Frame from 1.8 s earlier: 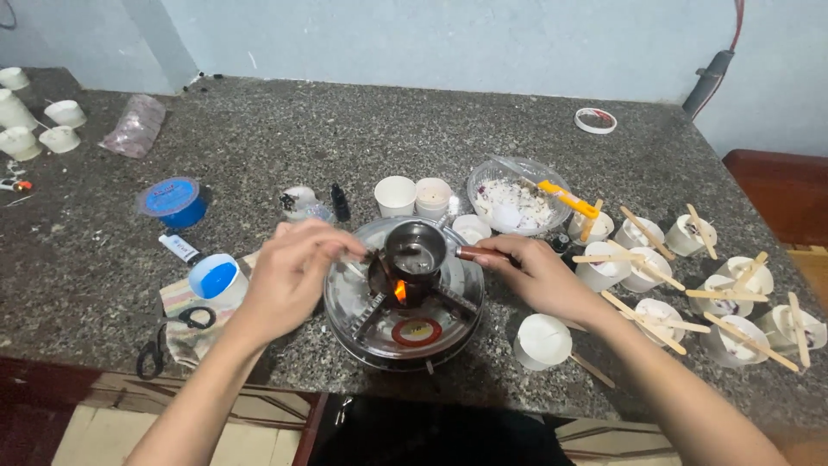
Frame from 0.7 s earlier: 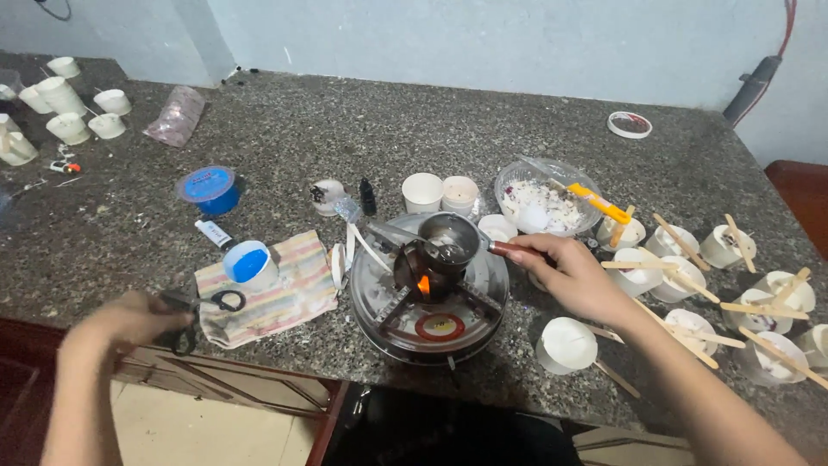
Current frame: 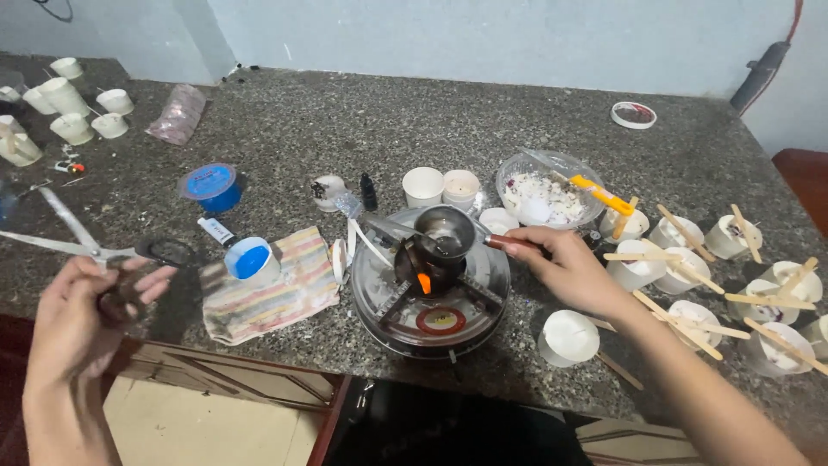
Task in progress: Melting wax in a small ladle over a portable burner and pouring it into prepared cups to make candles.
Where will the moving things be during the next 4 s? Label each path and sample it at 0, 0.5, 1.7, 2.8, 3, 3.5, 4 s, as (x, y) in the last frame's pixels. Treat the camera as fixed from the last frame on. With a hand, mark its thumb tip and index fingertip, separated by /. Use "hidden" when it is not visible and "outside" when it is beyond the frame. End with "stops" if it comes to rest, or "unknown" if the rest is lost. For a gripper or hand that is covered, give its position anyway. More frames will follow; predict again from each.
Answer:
black-handled scissors: (106, 256) (282, 282) (387, 265) (378, 273) (360, 267) (271, 280) (378, 279)
left hand: (119, 283)/(105, 281) (287, 289)/(311, 291) (344, 267)/(360, 267) (344, 299)/(369, 275) (334, 294)/(350, 272) (266, 299)/(288, 267) (348, 295)/(367, 285)

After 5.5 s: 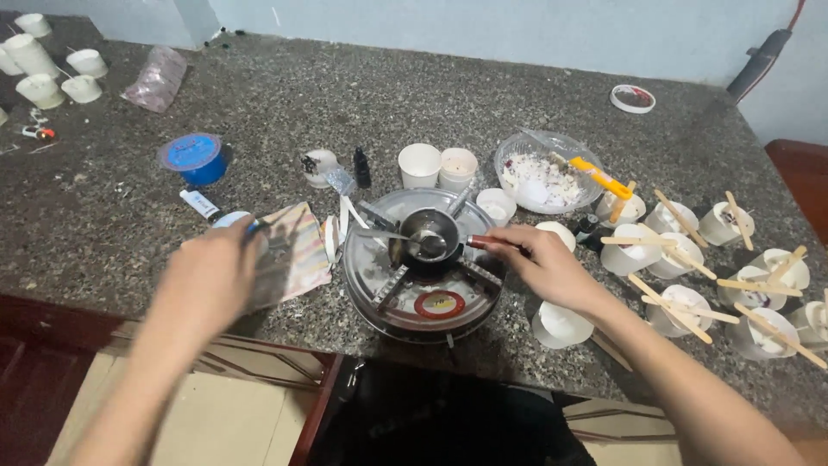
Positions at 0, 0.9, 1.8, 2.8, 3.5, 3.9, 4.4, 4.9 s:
black-handled scissors: (259, 228) hidden hidden hidden hidden hidden hidden (311, 219)
metal spoon: (395, 236) (393, 241) (387, 230) (371, 222) (379, 231) (383, 225) (385, 231) (387, 236)
white paper cup with wax and wick: (561, 325) (561, 325) (561, 325) (561, 325) (584, 318) (561, 305) (550, 289) (558, 272)
left hand: (258, 238)/(257, 244) (364, 239)/(366, 223) (356, 207)/(376, 215) (317, 189)/(342, 206) (335, 193)/(351, 214) (334, 195)/(356, 207) (337, 212)/(354, 214) (338, 222)/(356, 227)
right hand: (492, 246)/(473, 241) (495, 246)/(482, 230) (482, 290)/(488, 258) (559, 369)/(590, 279) (554, 349)/(598, 273) (528, 335)/(569, 258) (523, 319)/(562, 246) (531, 305)/(574, 230)

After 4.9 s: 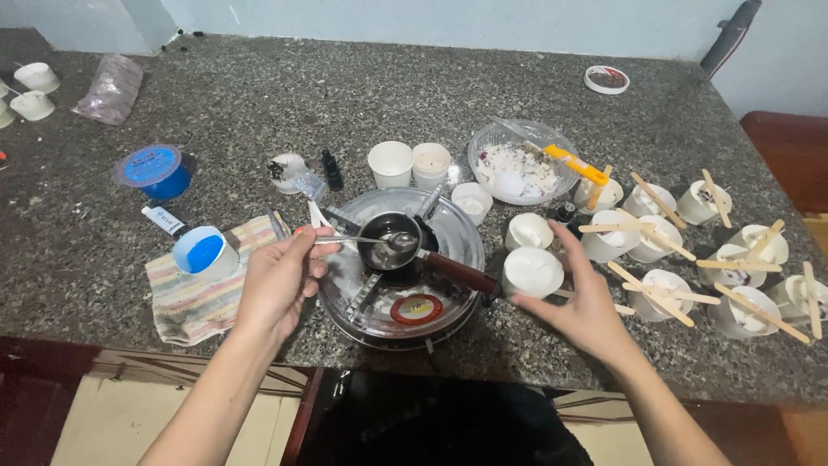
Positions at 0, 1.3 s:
metal spoon: (362, 239) (356, 198)
white paper cup with wax and wick: (532, 274) (444, 214)
left hand: (308, 230)/(329, 232) (290, 180)/(313, 185)
right hand: (513, 302)/(553, 221) (419, 246)/(442, 153)

